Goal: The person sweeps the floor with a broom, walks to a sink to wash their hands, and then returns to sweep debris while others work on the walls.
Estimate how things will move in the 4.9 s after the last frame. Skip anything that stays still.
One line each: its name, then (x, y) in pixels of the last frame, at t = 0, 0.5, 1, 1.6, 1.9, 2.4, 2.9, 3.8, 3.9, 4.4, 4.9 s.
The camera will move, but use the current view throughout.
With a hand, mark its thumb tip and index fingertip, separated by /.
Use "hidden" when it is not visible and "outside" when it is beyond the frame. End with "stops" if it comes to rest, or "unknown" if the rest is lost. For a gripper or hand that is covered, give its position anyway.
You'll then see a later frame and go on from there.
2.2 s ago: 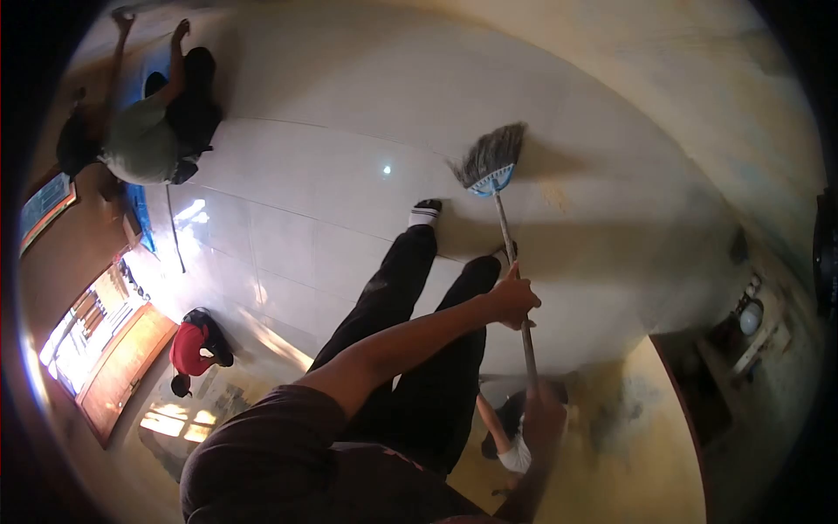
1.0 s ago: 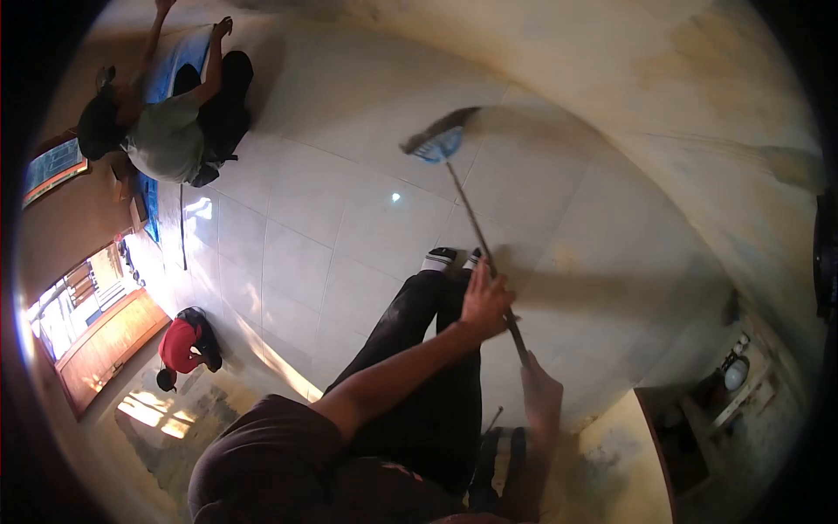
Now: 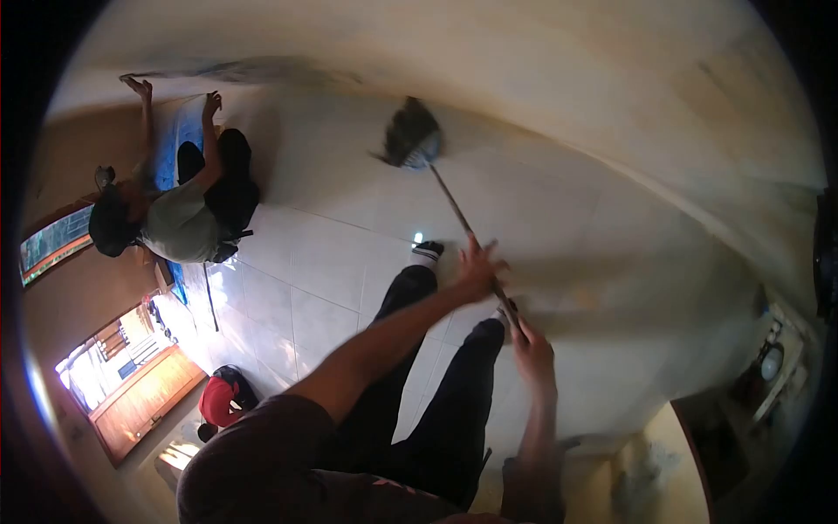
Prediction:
broom with blue head and dark bristles: (453, 204) (549, 275) (578, 366) (559, 321) (577, 362) (591, 442) (593, 419) (607, 474) (608, 478) (641, 439) (654, 449)
left hand: (504, 285)/(506, 269) (570, 330)/(560, 322) (564, 421)/(561, 408) (541, 367)/(539, 353) (553, 405)/(550, 388) (569, 470)/(567, 456) (572, 431)/(568, 425) (583, 492)/(582, 487) (585, 496)/(585, 491) (609, 446)/(612, 443) (628, 456)/(633, 453)
right hand: (516, 328)/(518, 318) (588, 415)/(593, 400) (567, 481)/(570, 471) (537, 438)/(550, 416) (554, 458)/(554, 442) (570, 509)/(571, 498) (579, 490)/(579, 474) outside/(585, 521) outside (613, 495)/(614, 485) (620, 493)/(620, 485)

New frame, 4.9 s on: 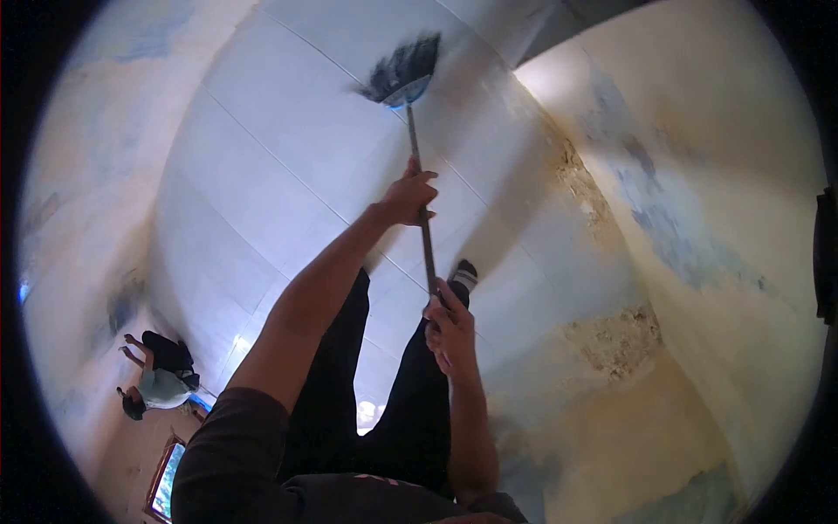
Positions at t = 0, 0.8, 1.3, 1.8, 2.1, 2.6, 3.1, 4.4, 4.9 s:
broom with blue head and dark bristles: (415, 153) (592, 281) (500, 296) (413, 281) (522, 296) (630, 324) (638, 334) (662, 361) (665, 387)
left hand: (430, 217)/(421, 205) (573, 334)/(575, 323) (548, 364)/(528, 355) (439, 297)/(435, 297) (534, 316)/(530, 316) (621, 349)/(617, 347) (624, 367)/(620, 364) (644, 377)/(641, 369) (653, 405)/(650, 408)
right hand: (434, 304)/(438, 284) (588, 407)/(589, 392) (573, 465)/(574, 440) (484, 388)/(483, 367) (576, 405)/(576, 385) (637, 424)/(639, 409) (660, 448)/(662, 430) (661, 425)/(663, 415) (655, 468)/(656, 457)

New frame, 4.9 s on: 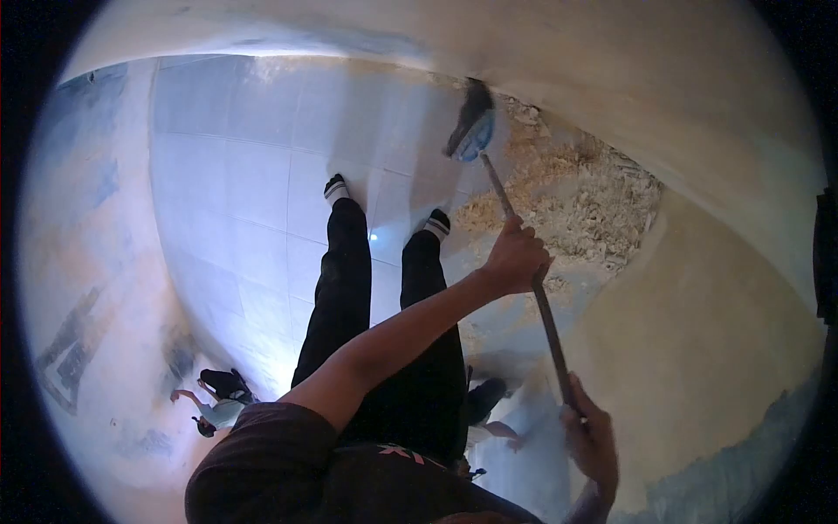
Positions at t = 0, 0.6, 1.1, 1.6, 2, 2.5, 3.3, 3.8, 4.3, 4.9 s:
broom with blue head and dark bristles: (508, 210) (435, 244) (342, 205) (521, 228) (581, 250) (568, 280) (514, 313) (458, 313) (591, 305) (484, 324)
left hand: (543, 260)/(533, 268) (453, 311)/(457, 304) (372, 228)/(366, 224) (527, 249)/(527, 244) (578, 279)/(577, 273) (559, 347)/(564, 339) (411, 333)/(415, 302) (409, 338)/(411, 317) (439, 345)/(436, 328) (413, 339)/(410, 324)
right hand: (567, 414)/(570, 382) (465, 436)/(475, 411) (397, 297)/(400, 285) (568, 350)/(569, 332) (579, 378)/(586, 364) (534, 422)/(525, 421) (463, 448)/(460, 445) (465, 397)/(467, 394) (585, 369)/(582, 367) (495, 434)/(486, 429)

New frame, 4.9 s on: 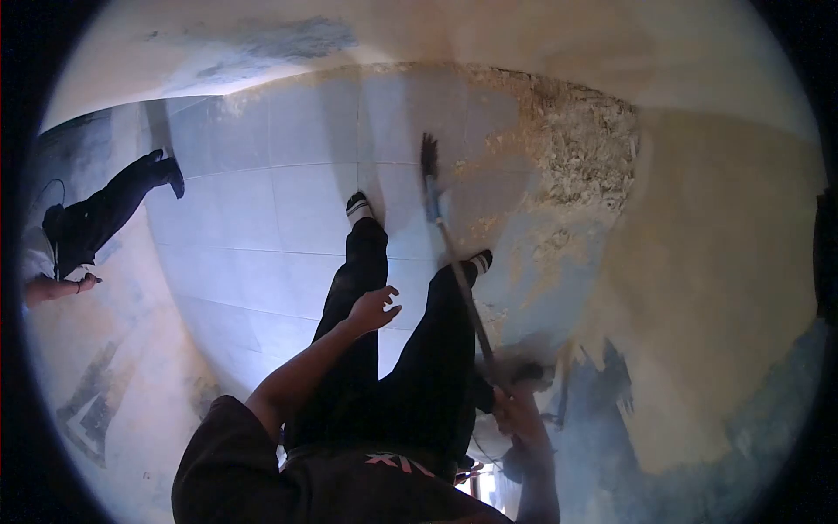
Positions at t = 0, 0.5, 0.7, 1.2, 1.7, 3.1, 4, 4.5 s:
broom with blue head and dark bristles: (456, 266) (565, 210) (553, 223) (435, 296) (587, 289) (619, 241) (528, 217) (379, 131)
left hand: (400, 309)/(395, 295) (334, 298)/(330, 294) (327, 293)/(323, 289) (323, 269)/(320, 265) (345, 326)/(340, 322) (339, 269)/(335, 264) (369, 261)/(364, 256) (346, 278)/(342, 275)
right hand: (499, 390)/(490, 388) (585, 274)/(581, 276) (573, 298)/(569, 303) (483, 399)/(483, 404) (607, 332)/(605, 343) (564, 288)/(540, 298) (515, 301)/(509, 301) (388, 155)/(385, 153)

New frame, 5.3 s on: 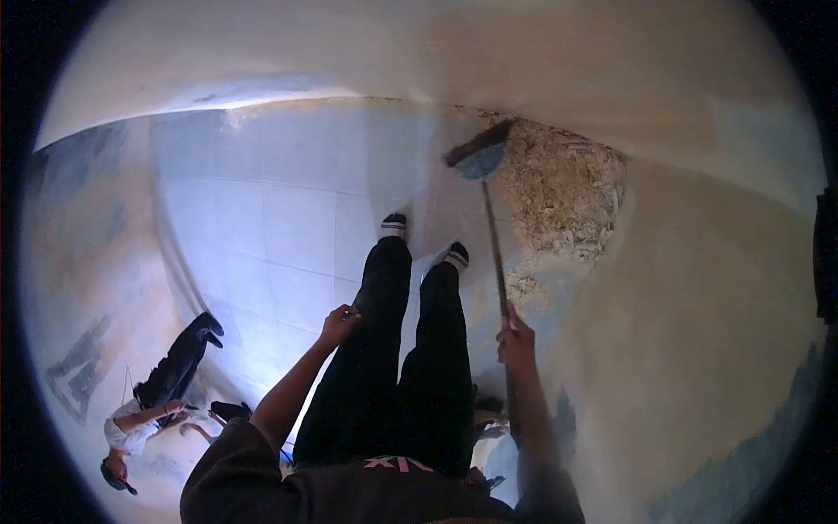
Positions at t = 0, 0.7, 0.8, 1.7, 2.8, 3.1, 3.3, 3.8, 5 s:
broom with blue head and dark bristles: (495, 242) (447, 187) (469, 195) (402, 228) (492, 272) (448, 342) (451, 390) (425, 426) (494, 362)
left hand: (358, 318)/(355, 316) (313, 295)/(312, 292) (314, 295)/(313, 292) (341, 299)/(338, 296) (363, 317)/(362, 310) (318, 310)/(318, 304) (306, 314)/(304, 310) (347, 348)/(343, 342) (324, 349)/(324, 344)
right hand: (503, 321)/(508, 303) (449, 213)/(454, 201) (467, 220)/(476, 206) (417, 277)/(417, 260) (486, 357)/(497, 334) (426, 403)/(443, 388) (413, 445)/(429, 434) (408, 432)/(410, 435) (484, 372)/(485, 375)

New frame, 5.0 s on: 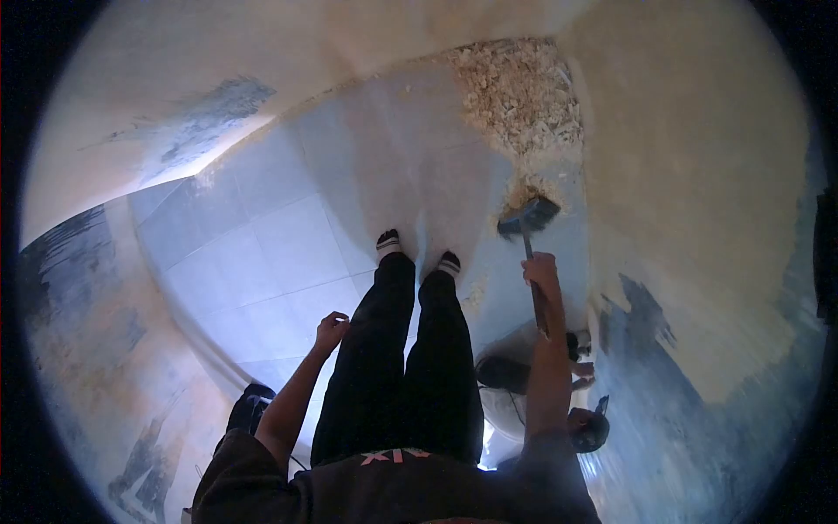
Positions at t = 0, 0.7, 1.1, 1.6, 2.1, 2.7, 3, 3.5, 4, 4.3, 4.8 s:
broom with blue head and dark bristles: (528, 246) (531, 293) (478, 389) (480, 306) (516, 230) (538, 339) (556, 365) (558, 349) (556, 280) (565, 250) (583, 183)
left hand: (348, 321)/(347, 319) (328, 306)/(327, 304) (339, 290)/(339, 289) (332, 307)/(333, 307) (335, 302)/(336, 300) (343, 282)/(342, 283) (375, 287)/(374, 284) (422, 297)/(421, 296) (405, 298)/(401, 297) (408, 292)/(403, 291) (426, 290)/(423, 290)
right hand: (523, 262)/(526, 266) (513, 360)/(529, 343) (469, 410)/(472, 399) (471, 329)/(475, 321) (519, 266)/(514, 274) (519, 382)/(515, 390) (538, 384)/(549, 378) (538, 356)/(546, 355) (547, 287)/(551, 284) (552, 251)/(555, 253) (573, 187)/(576, 194)

